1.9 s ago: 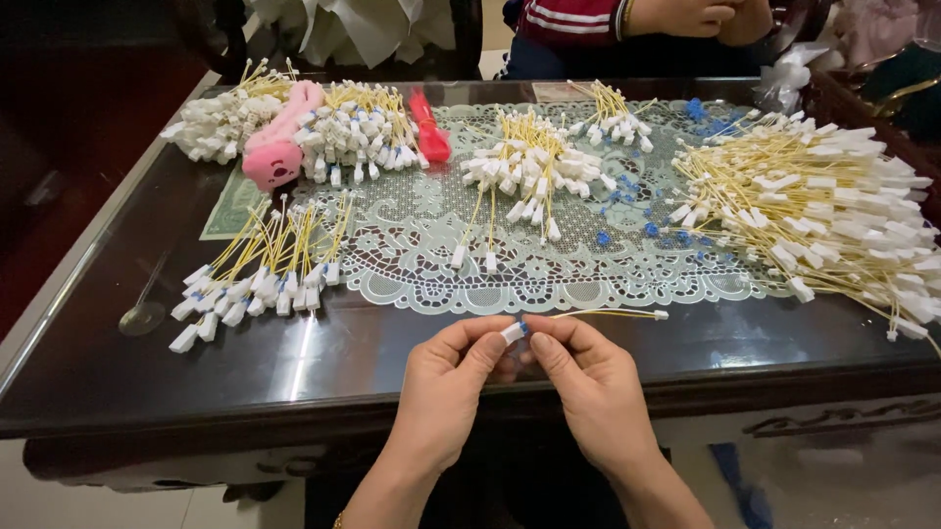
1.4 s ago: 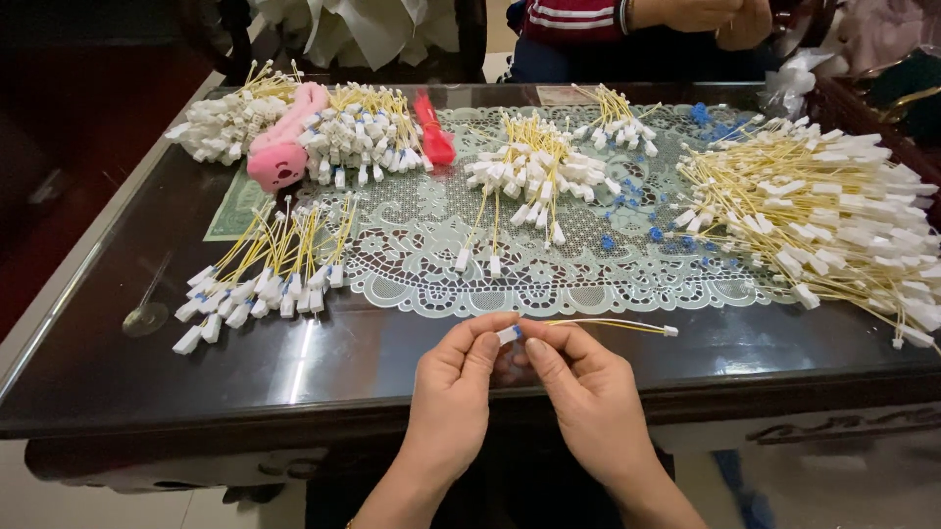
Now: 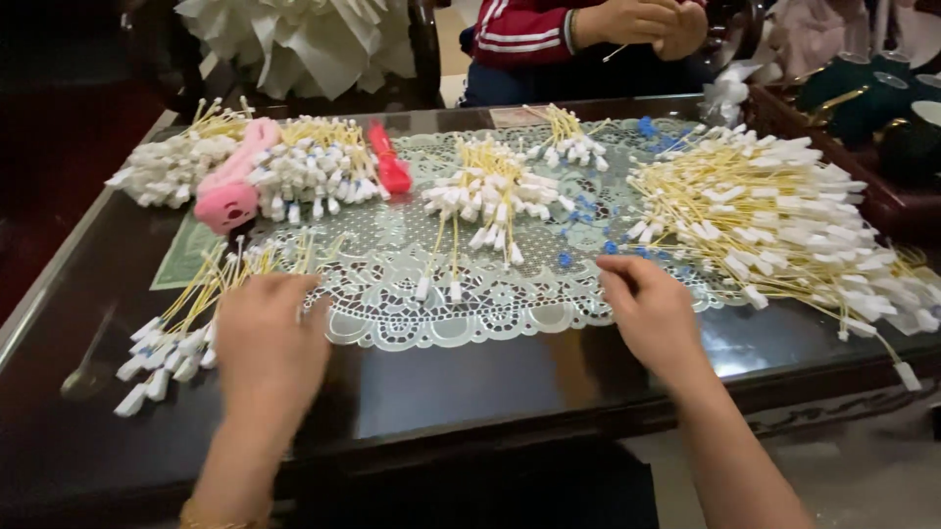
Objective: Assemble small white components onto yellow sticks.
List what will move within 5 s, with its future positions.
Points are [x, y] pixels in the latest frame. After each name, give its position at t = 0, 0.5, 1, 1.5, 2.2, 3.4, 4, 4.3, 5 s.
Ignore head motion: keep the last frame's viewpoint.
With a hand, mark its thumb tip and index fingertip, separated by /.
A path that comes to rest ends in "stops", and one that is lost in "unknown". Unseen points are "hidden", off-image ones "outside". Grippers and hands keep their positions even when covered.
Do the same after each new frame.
yellow stick with white connector: [432, 262] [437, 254] [390, 275] [520, 348] [520, 336] [479, 330] [299, 260] hidden hidden
yellow stick with white connector: [456, 262] [456, 262] [456, 262] [456, 262] [456, 262] [456, 262] [454, 245] [456, 270] [466, 286]
left hand: [324, 303]/[320, 283] [427, 296]/[410, 293] [366, 314]/[369, 304] [459, 392]/[467, 361] [447, 390]/[469, 381] [418, 372]/[430, 356] [344, 313]/[338, 297] [309, 315]/[310, 317] [460, 329]/[463, 311]
right hand: [608, 277]/[600, 261] [561, 265]/[566, 262] [574, 298]/[568, 295] [508, 388]/[494, 367] [490, 386]/[487, 373] [482, 386]/[461, 369] [444, 285]/[449, 273] [462, 293]/[467, 270] [575, 252]/[570, 237]

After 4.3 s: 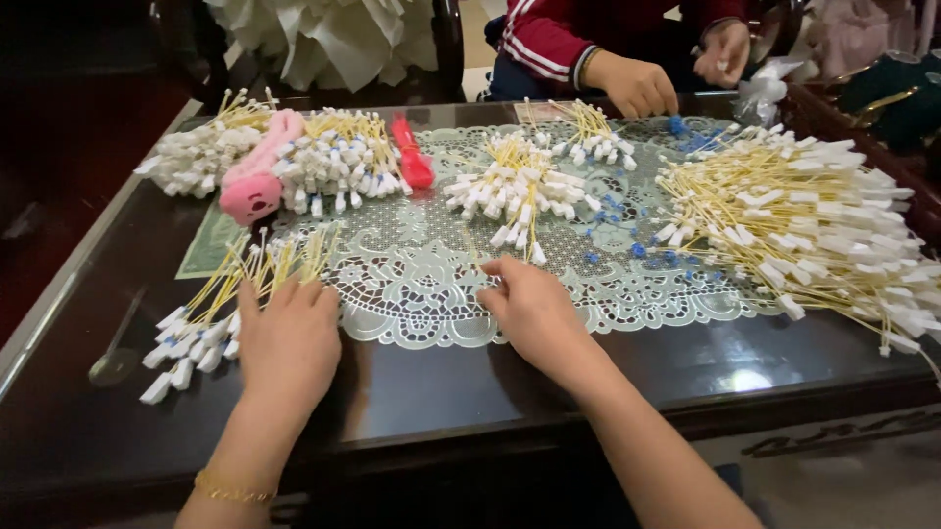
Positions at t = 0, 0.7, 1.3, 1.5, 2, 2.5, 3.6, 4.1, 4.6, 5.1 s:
yellow stick with white connector: [478, 270] [487, 288] [500, 290] [523, 276] [534, 276] [531, 278] [513, 292] [522, 284] [516, 278] [311, 274]
left hand: [329, 311]/[329, 313] [482, 332]/[485, 313] [476, 336]/[475, 321] [484, 325]/[485, 308] [496, 333]/[505, 317] [497, 338]/[505, 317] [478, 337]/[489, 316] [478, 333]/[487, 313] [473, 332]/[480, 309] [305, 303]/[291, 280]
right hand: [483, 294]/[488, 271] [602, 256]/[596, 240] [594, 243]/[591, 249] [568, 277]/[567, 265] [512, 323]/[513, 309] [515, 322]/[507, 307] [499, 340]/[487, 327] [499, 336]/[488, 317] [494, 336]/[475, 318] [552, 260]/[546, 250]

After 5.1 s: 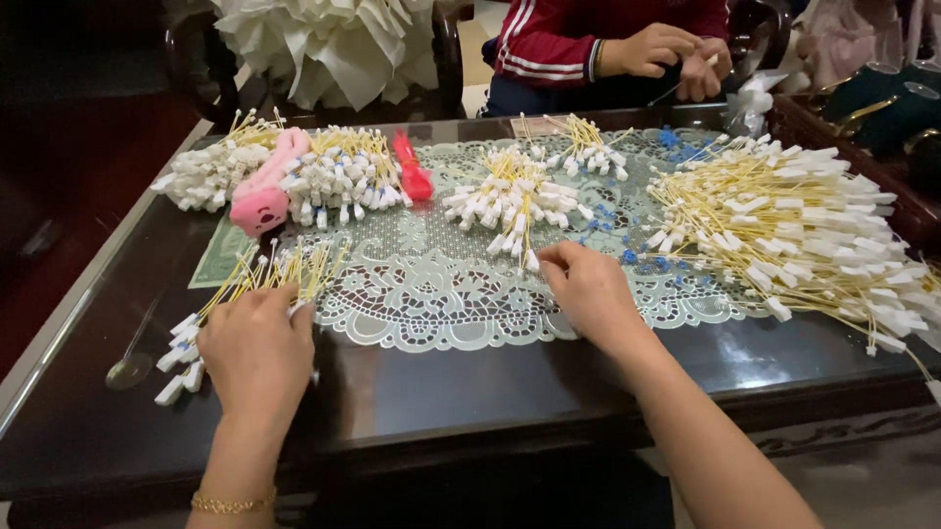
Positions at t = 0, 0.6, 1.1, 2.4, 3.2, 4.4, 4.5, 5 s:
yellow stick with white connector: [313, 282] [324, 308] stops
yellow stick with white connector: hidden hidden hidden hidden hidden [468, 238] [463, 242] [430, 316]
yellow stick with white connector: hidden hidden hidden hidden hidden [469, 238] [463, 242] [471, 275]
yellow stick with white connector: hidden hidden hidden hidden hidden [469, 238] [464, 242] [473, 290]
left hand: [308, 310]/[294, 288] [481, 323]/[479, 302] [485, 349]/[483, 332] [483, 347]/[482, 336] [474, 343]/[473, 323] [406, 334]/[392, 305] [389, 333]/[380, 318] [426, 357]/[426, 336]
right hand: [544, 266]/[539, 257] [522, 224]/[545, 226] [505, 216]/[530, 243] [445, 198]/[465, 184] [478, 199]/[480, 182] [512, 276]/[515, 272] [502, 277]/[508, 276] [494, 291]/[489, 278]

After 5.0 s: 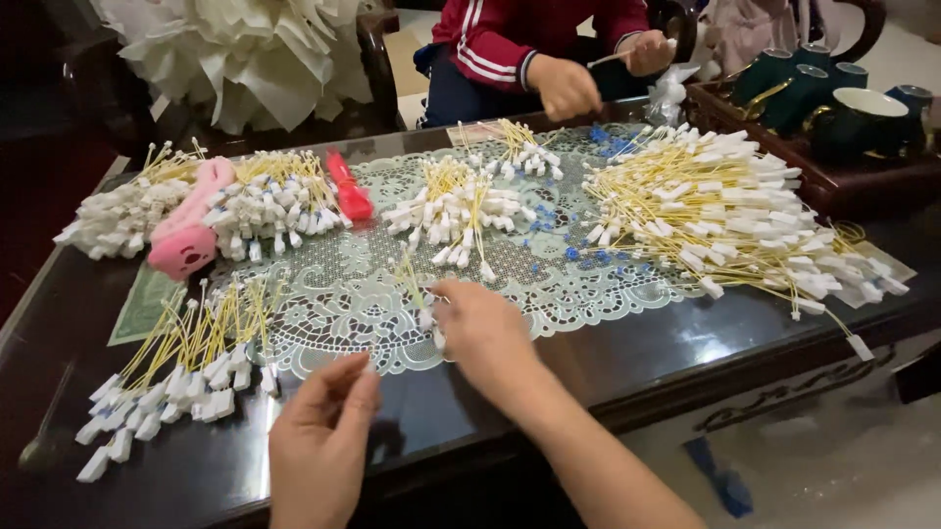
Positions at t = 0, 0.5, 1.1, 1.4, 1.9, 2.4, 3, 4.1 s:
yellow stick with white connector: [373, 341] [448, 308] [474, 304] [464, 300] [467, 312] [465, 322] [458, 316] [453, 318]
left hand: [373, 384]/[372, 361] [434, 359]/[437, 343] [420, 362]/[425, 342] [404, 356]/[402, 345] [411, 368]/[415, 346] [404, 365]/[406, 350] [401, 367]/[404, 354] [395, 364]/[398, 346]
right hand: [440, 305]/[435, 291] [537, 262]/[544, 274] [457, 340]/[453, 339] [467, 336]/[465, 328] [433, 346]/[433, 343] [435, 361]/[422, 340] [424, 358]/[420, 342] [429, 351]/[426, 331]

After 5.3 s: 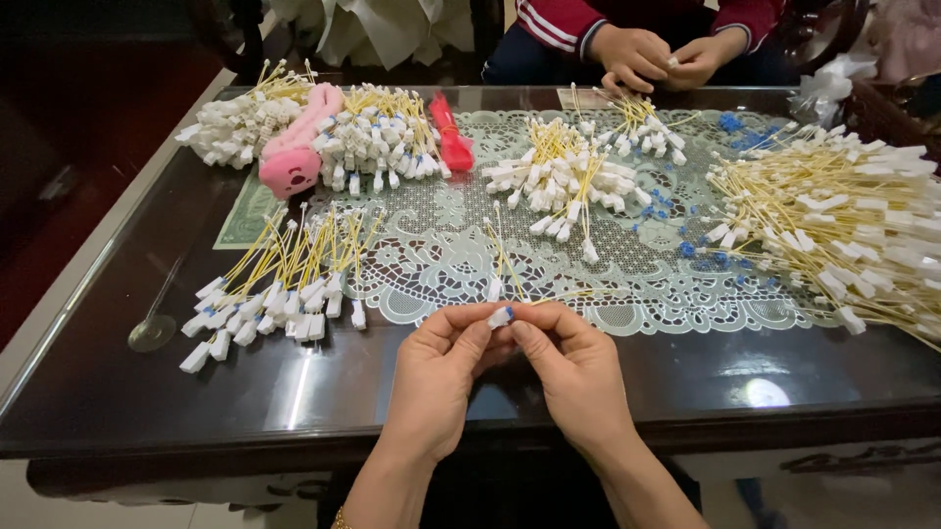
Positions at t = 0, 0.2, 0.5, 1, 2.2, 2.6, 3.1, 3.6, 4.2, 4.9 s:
yellow stick with white connector: [562, 297] [554, 296] [504, 276] [398, 255] hidden hidden hidden hidden hidden hidden
yellow stick with white connector: [497, 259] [497, 259] [497, 259] [497, 259] [520, 262] [552, 274] [548, 280] [549, 287] [541, 273] [539, 275]
left hand: [488, 323]/[498, 311] [490, 326]/[494, 315] [461, 301]/[461, 292] [459, 291]/[452, 270] [485, 308]/[482, 295] [499, 320]/[495, 304] [492, 326]/[496, 308] [484, 324]/[491, 305] stops
right hand: [519, 329]/[508, 316] [512, 331]/[505, 320] [529, 333]/[518, 316] [617, 330]/[608, 316] [648, 238]/[651, 245] [551, 311]/[553, 294] [512, 320]/[503, 308] [510, 328]/[501, 313] [511, 319]/[501, 307] [498, 317]/[492, 303]

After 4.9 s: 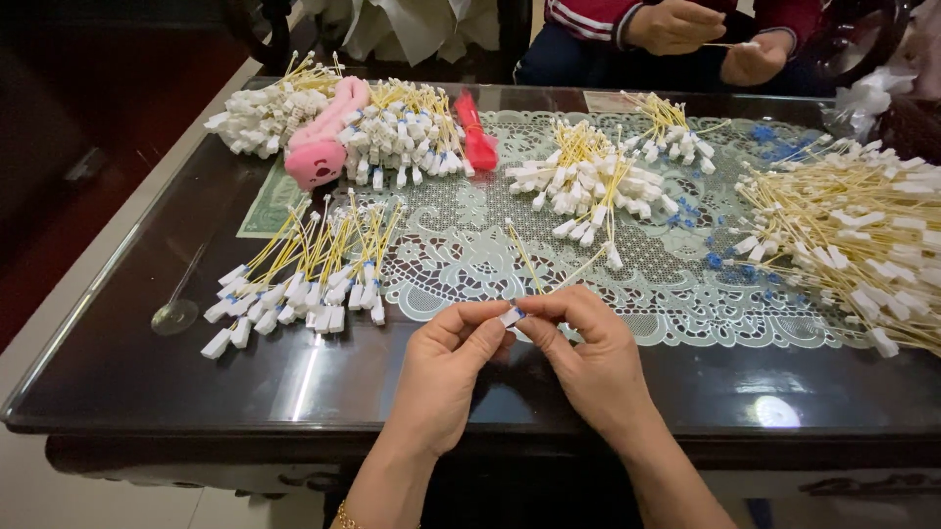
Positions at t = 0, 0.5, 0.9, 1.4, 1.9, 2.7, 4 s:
yellow stick with white connector: [566, 279] [557, 292] [563, 277] [558, 276] [565, 286] [374, 228] hidden
left hand: [503, 323]/[509, 311] [486, 321]/[494, 307] [499, 321]/[504, 309] [500, 321]/[507, 311] [495, 323]/[502, 307] [393, 271]/[401, 269] [566, 318]/[550, 330]
right hand: [523, 320]/[517, 305] [516, 331]/[506, 304] [520, 320]/[512, 305] [522, 321]/[522, 307] [520, 327]/[515, 306] [552, 315]/[545, 292] [559, 328]/[567, 319]

